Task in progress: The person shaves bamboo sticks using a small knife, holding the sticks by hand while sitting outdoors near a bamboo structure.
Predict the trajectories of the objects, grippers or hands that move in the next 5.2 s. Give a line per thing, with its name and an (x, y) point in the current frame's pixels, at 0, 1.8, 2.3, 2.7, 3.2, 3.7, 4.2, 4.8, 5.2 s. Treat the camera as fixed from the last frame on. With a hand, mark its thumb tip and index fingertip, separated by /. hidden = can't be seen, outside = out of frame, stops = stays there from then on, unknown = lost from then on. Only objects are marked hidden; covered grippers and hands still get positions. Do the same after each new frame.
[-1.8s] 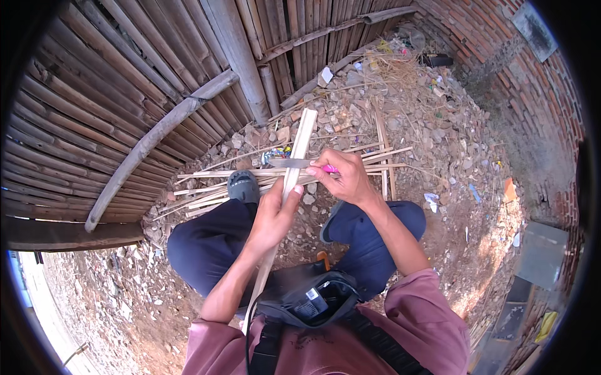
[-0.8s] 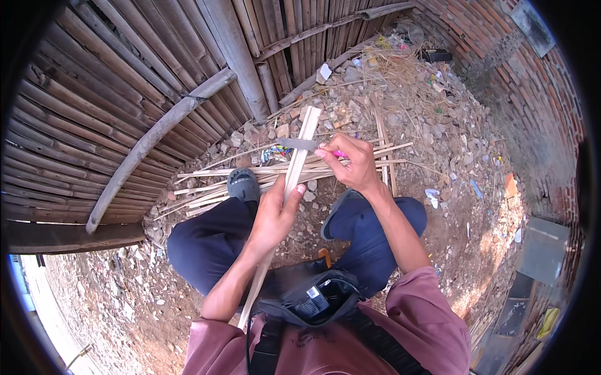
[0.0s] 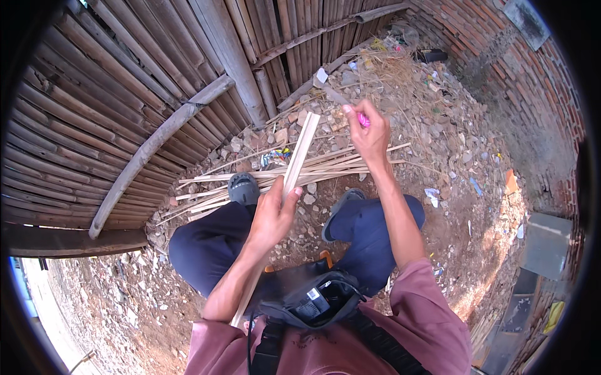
pale bamboo strip: (284, 199) (276, 194) (276, 195) (274, 196) (276, 195) stops
small knife with pink handle: (349, 107) (289, 176) (293, 174) (289, 175) (289, 174) (289, 175) (289, 172) (291, 163) (399, 105)
left hand: (297, 190)/(292, 191) (285, 177)/(287, 193) (278, 174)/(284, 193) (276, 174)/(282, 199) (276, 173)/(284, 200) (276, 174)/(283, 200) (277, 173)/(285, 192) (277, 164)/(283, 190) (272, 171)/(275, 202)
right hand: (345, 110)/(353, 117) (293, 181)/(303, 180) (295, 178)/(305, 178) (292, 180)/(304, 180) (294, 179)/(305, 177) (293, 179)/(303, 179) (296, 177)/(305, 177) (296, 168)/(305, 167) (378, 98)/(382, 108)

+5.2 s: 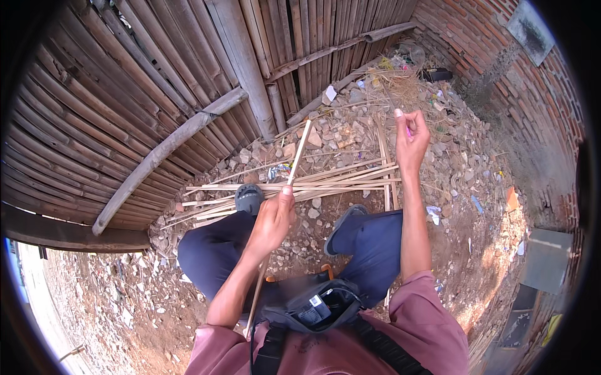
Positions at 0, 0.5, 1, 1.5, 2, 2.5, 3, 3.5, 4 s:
pale bamboo strip: (285, 202) (286, 200) (286, 204) (288, 206) (293, 213) (319, 169) (306, 182) (307, 185) (289, 181)
small knife with pink handle: (405, 125) (306, 183) (312, 167) (340, 142) (343, 106) (421, 26) (345, 126) (344, 131) (310, 173)
left hand: (283, 183)/(284, 212) (297, 188)/(297, 197) (301, 194)/(296, 197) (303, 193)/(303, 202) (266, 215)/(269, 200) (270, 266)/(271, 270) (279, 251)/(275, 262) (295, 237)/(279, 229) (288, 203)/(284, 214)
right hand: (385, 118)/(388, 128) (309, 186)/(319, 185) (326, 162)/(335, 166) (341, 142)/(329, 137) (326, 114)/(323, 125) (410, 10)/(396, 12) (346, 130)/(339, 119) (322, 149)/(308, 145) (320, 171)/(312, 161)

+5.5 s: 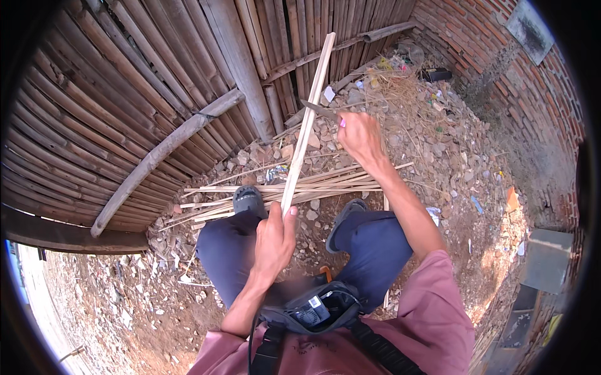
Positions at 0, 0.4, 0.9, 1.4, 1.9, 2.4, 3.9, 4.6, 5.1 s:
pale bamboo strip: (291, 185) (295, 185) (290, 188) (287, 187) (288, 186) (281, 188) stops
small knife with pink handle: (332, 115) (310, 170) (298, 178) (297, 176) (320, 146) (295, 164) (306, 154) (295, 181) (292, 177)
left hand: (293, 209)/(285, 217) (290, 206)/(291, 220) (284, 203)/(288, 224) (283, 203)/(286, 218) (291, 207)/(287, 216) (286, 204)/(286, 210) (285, 206)/(291, 217) (280, 203)/(283, 226) (277, 202)/(281, 224)
right hand: (343, 130)/(338, 131) (324, 166)/(319, 166) (312, 174)/(308, 171) (314, 169)/(312, 167) (327, 149)/(326, 151) (307, 172)/(309, 162) (307, 170)/(317, 167) (303, 187)/(313, 183) (298, 183)/(307, 180)

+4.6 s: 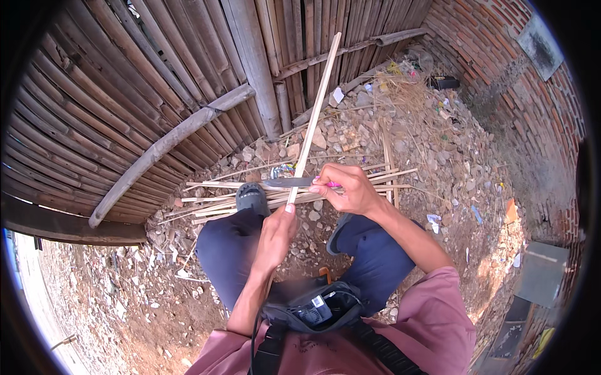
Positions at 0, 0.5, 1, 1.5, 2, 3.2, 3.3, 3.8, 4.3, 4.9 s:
small knife with pink handle: (306, 182) (303, 178) (305, 180) (308, 169) (311, 171) (333, 141) (335, 140) (321, 164) (352, 129) (326, 155)
left hand: (289, 204)/(291, 227) (286, 202)/(288, 225) (285, 202)/(286, 227) (286, 203)/(287, 227) (288, 205)/(289, 228) (290, 212)/(294, 225) (292, 211)/(295, 225) (296, 215)/(292, 220) (300, 219)/(293, 226) (298, 223)/(295, 221)
right hand: (313, 189)/(323, 185) (309, 185)/(318, 182) (309, 187)/(318, 185) (314, 175)/(324, 173) (319, 171)/(330, 170) (336, 146)/(345, 149) (337, 147)/(347, 149) (323, 169)/(334, 167) (352, 132)/(361, 137) (336, 161)/(339, 148)

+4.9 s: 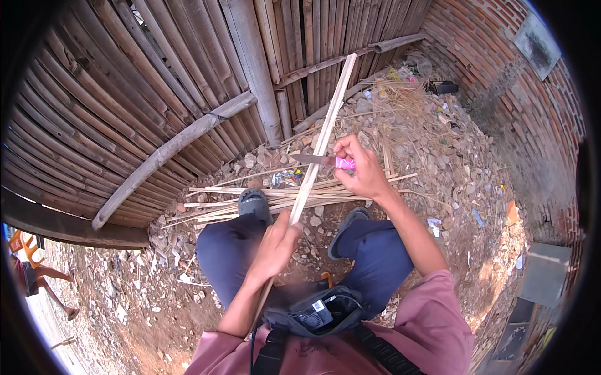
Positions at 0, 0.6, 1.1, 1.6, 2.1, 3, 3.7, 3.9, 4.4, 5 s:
pale bamboo strip: (301, 199) (300, 198) (299, 201) (304, 204) (302, 198) (305, 202) (310, 212) (304, 211) (301, 207) (306, 189)
small knife with pink handle: (326, 160) (314, 178) (311, 186) (349, 131) (318, 176) (339, 140) (384, 126) (375, 131) (378, 121) (374, 124)
left hand: (299, 225)/(296, 224) (305, 215)/(295, 216) (301, 215)/(294, 223) (303, 221)/(295, 228) (299, 214)/(302, 225) (304, 223)/(297, 225) (305, 234)/(296, 235) (304, 232)/(291, 233) (299, 227)/(285, 226) (296, 211)/(295, 221)
right hand: (335, 165)/(339, 153) (326, 179)/(325, 178) (322, 184)/(318, 184) (352, 144)/(346, 144) (329, 175)/(325, 174) (348, 147)/(347, 153) (383, 129)/(378, 131) (367, 131)/(357, 134) (362, 126)/(350, 132) (358, 127)/(354, 138)

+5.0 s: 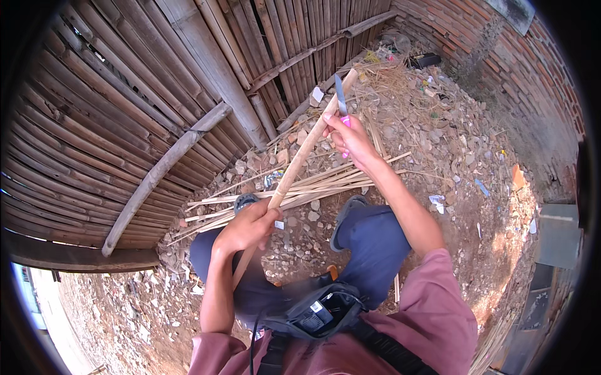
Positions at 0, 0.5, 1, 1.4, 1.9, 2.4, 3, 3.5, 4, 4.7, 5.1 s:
pale bamboo strip: (284, 187) (276, 181) (267, 176) (272, 174) (275, 177) (270, 173) (271, 170) (269, 171) (271, 172) (276, 173) (286, 176)
small knife with pink handle: (343, 111) (343, 116) (310, 149) (282, 193) (276, 192) (277, 180) (277, 179) (279, 169) (281, 163) (318, 116) (316, 120)
left hand: (277, 210)/(278, 220) (265, 204)/(263, 233) (270, 209)/(264, 226) (274, 221)/(271, 221) (276, 204)/(276, 203) (269, 203)/(267, 208) (269, 202)/(268, 209) (267, 202)/(266, 208) (269, 202)/(268, 209) (272, 205)/(270, 213) (278, 211)/(273, 213)
right hand: (327, 117)/(326, 129) (329, 129)/(324, 117) (315, 153)/(319, 140) (285, 200)/(296, 188) (281, 198)/(290, 194) (279, 185)/(292, 183) (282, 183)/(296, 183) (284, 173)/(297, 171) (286, 165)/(298, 164) (319, 121)/(332, 126) (316, 126)/(329, 130)

